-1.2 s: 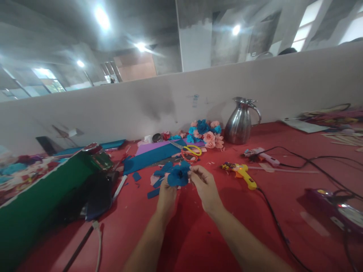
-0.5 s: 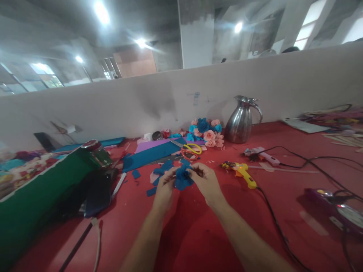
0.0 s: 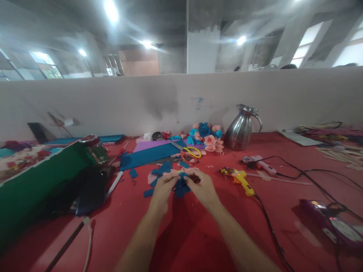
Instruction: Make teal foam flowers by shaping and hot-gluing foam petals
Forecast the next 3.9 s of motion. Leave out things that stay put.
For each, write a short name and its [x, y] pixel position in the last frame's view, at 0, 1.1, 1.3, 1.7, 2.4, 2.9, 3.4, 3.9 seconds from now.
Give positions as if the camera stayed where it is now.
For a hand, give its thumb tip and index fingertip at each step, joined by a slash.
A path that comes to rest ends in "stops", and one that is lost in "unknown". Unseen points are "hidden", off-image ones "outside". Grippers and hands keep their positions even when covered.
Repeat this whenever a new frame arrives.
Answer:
teal foam flower: [181, 185] [186, 178] [181, 173] [177, 171] [179, 173] [182, 174] [181, 172] [177, 169]
left hand: [181, 177]/[182, 177] [185, 182]/[185, 181] [182, 179]/[181, 181] [184, 178]/[182, 177] [183, 178]/[182, 182] [183, 179]/[182, 186] [182, 178]/[183, 178] [180, 174]/[180, 176]
right hand: [186, 177]/[185, 180] [190, 173]/[191, 174] [190, 172]/[190, 174] [193, 169]/[189, 174] [193, 171]/[191, 178] [192, 171]/[191, 177] [194, 169]/[192, 173] [193, 170]/[190, 174]

